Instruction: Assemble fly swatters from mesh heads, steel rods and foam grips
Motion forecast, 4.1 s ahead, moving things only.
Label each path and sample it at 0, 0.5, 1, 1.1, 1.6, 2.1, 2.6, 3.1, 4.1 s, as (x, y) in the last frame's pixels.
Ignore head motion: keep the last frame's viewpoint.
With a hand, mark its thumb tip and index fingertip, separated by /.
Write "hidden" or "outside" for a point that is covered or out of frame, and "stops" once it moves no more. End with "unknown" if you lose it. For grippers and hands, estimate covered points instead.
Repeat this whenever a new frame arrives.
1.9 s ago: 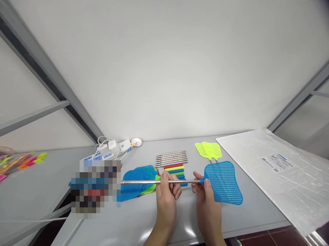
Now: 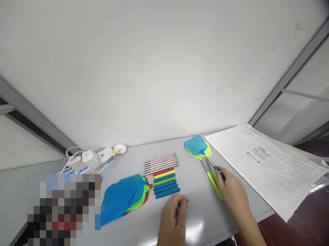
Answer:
telescopic steel rod: (160, 156) (160, 156) (160, 156) (160, 156) (159, 160) (162, 140) (156, 195) (154, 217) (156, 243)
blue foam grip: (168, 193) (168, 193) (168, 193) (168, 193) (167, 199) (167, 205) (150, 234) (141, 243) outside
left hand: (186, 200)/(189, 206) (182, 201)/(186, 207) (159, 205)/(166, 199) (159, 207)/(166, 199) (165, 210)/(167, 204) (158, 218)/(162, 205) (153, 231)/(152, 225) (152, 231)/(148, 231) (127, 235)/(149, 230)
right hand: (217, 171)/(215, 169) (211, 171)/(211, 172) (188, 163)/(187, 162) (172, 157)/(171, 160) (156, 160)/(157, 161) (161, 143)/(162, 143) (154, 186)/(154, 187) (143, 233)/(139, 235) (169, 204)/(171, 242)

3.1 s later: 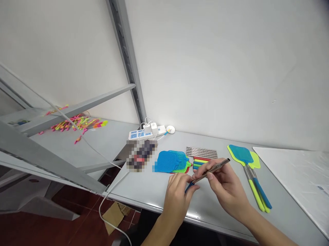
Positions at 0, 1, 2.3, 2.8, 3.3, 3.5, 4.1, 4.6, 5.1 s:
blue telescopic fly swatter: (250, 172) (250, 172) (257, 169) (253, 169) (252, 169) (252, 169) (241, 164) (240, 166) (239, 169)
lime green fly swatter: (247, 174) (247, 174) (251, 171) (248, 170) (247, 170) (246, 170) (236, 166) (234, 165) (235, 170)
lime green fly swatter: (254, 174) (254, 174) (258, 171) (255, 172) (255, 172) (255, 172) (246, 168) (247, 168) (246, 173)
telescopic steel rod: (208, 172) (210, 185) (226, 178) (211, 175) (216, 178) (267, 197) (259, 187) (259, 186) (198, 170)
blue foam grip: (189, 187) (190, 187) (219, 187) (207, 183) (212, 186) (252, 197) (250, 187) (248, 186) (190, 178)
left hand: (196, 185)/(194, 183) (188, 173)/(198, 181) (226, 188)/(218, 186) (213, 183)/(207, 182) (220, 186)/(213, 198) (263, 202)/(264, 205) (257, 192)/(253, 178) (258, 192)/(253, 182) (195, 175)/(194, 187)
right hand: (208, 171)/(207, 170) (226, 167)/(224, 189) (264, 189)/(263, 187) (261, 194)/(266, 202) (259, 189)/(263, 181) (257, 191)/(255, 177) (250, 191)/(246, 176) (245, 191)/(248, 178) (219, 174)/(216, 166)

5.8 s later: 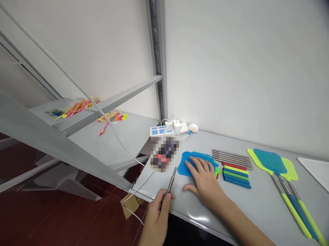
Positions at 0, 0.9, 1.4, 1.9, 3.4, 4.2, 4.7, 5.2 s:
telescopic steel rod: (170, 185) (184, 169) (232, 184) (252, 197) outside (246, 173) (238, 178) (239, 182)
blue foam grip: (164, 201) (178, 187) (219, 194) (237, 209) outside (224, 171) (173, 171) (155, 169)
blue mesh swatter head: (192, 164) (212, 156) (291, 166) (295, 173) outside (298, 178) outside outside
left hand: (171, 195)/(175, 203) (183, 175)/(187, 183) (231, 190)/(230, 199) (254, 207)/(248, 216) outside (237, 171)/(240, 169) (197, 174)/(199, 172) (178, 171)/(185, 169)
right hand: (182, 185)/(185, 164) (223, 161)/(220, 157) (320, 183)/(317, 184) outside outside (259, 167)/(252, 176) (301, 178)/(291, 178) outside

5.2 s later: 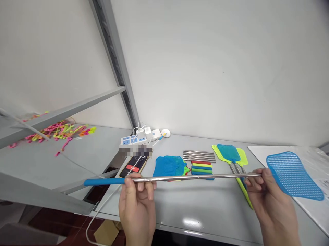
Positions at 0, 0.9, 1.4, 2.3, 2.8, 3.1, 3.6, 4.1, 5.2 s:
telescopic steel rod: (190, 178) hidden hidden (206, 161) (199, 162) (194, 163) (188, 165) (172, 162) (166, 167)
blue foam grip: (105, 182) hidden hidden hidden hidden hidden hidden hidden (121, 150)
blue mesh swatter head: (293, 176) outside (320, 167) (293, 161) (295, 165) (300, 168) (290, 168) (258, 167) (254, 180)
right hand: (261, 168)/(258, 172) outside/(328, 183) (304, 166)/(283, 160) (284, 164)/(265, 161) (278, 165)/(261, 158) (277, 166)/(261, 158) (266, 166)/(252, 159) (232, 165)/(223, 161) (227, 175)/(222, 178)

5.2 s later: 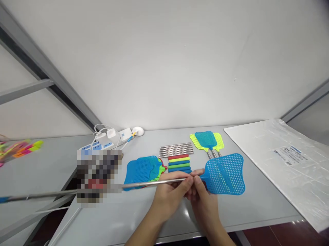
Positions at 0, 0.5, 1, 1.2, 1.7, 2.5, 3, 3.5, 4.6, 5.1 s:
telescopic steel rod: (121, 187) (129, 183) (151, 177) (166, 180) (193, 174) (204, 171) (188, 176) (173, 173) (237, 152) (217, 156)
blue foam grip: (3, 200) outside outside (1, 221) (64, 209) (126, 195) (117, 197) (107, 197) (241, 182) (225, 176)
blue mesh swatter head: (225, 175) (258, 170) (278, 165) (296, 166) (300, 153) (273, 157) (254, 163) (235, 153) (232, 127) (210, 139)
left hand: (193, 176)/(196, 184) (178, 175)/(182, 177) (153, 173)/(167, 174) (166, 175)/(180, 175) (124, 183)/(140, 183) (120, 189)/(136, 192) (106, 192)/(122, 192) (101, 189)/(112, 193) (182, 185)/(182, 185) unknown
right hand: (198, 175)/(194, 178) (229, 167)/(225, 168) (241, 165)/(233, 163) (216, 170)/(207, 173) (240, 160)/(233, 165) (213, 166)/(207, 174) (221, 162)/(207, 161) (229, 155)/(223, 153) (233, 155)/(231, 150) (218, 155)/(216, 154)

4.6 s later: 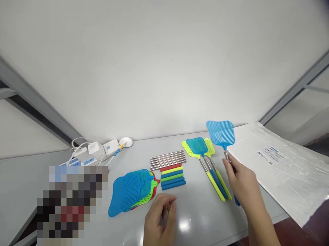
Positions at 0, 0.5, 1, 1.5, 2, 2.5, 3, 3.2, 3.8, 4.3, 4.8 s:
telescopic steel rod: (227, 156) (209, 161) (211, 163) stops
blue foam grip: (234, 190) (219, 183) (220, 186) (222, 189) stops
blue mesh swatter head: (221, 133) (201, 145) (202, 148) stops
telescopic steel rod: (167, 154) (167, 154) (167, 154) (167, 156) (168, 155) (175, 142) (196, 182) (191, 183) (187, 183) (163, 231) (127, 229)
blue foam grip: (174, 185) (174, 185) (174, 185) (174, 185) (177, 188) (180, 190) (166, 215) (170, 215) (172, 207) outside outside
right hand: (224, 162)/(222, 156) (210, 162)/(209, 160) (196, 162)/(194, 158) (167, 155)/(166, 157) (169, 154)/(169, 156) (178, 148)/(178, 147) (190, 177)/(193, 199) (180, 182)/(185, 207) (172, 201)/(167, 202) (185, 178)/(184, 216) (122, 193)/(117, 226)

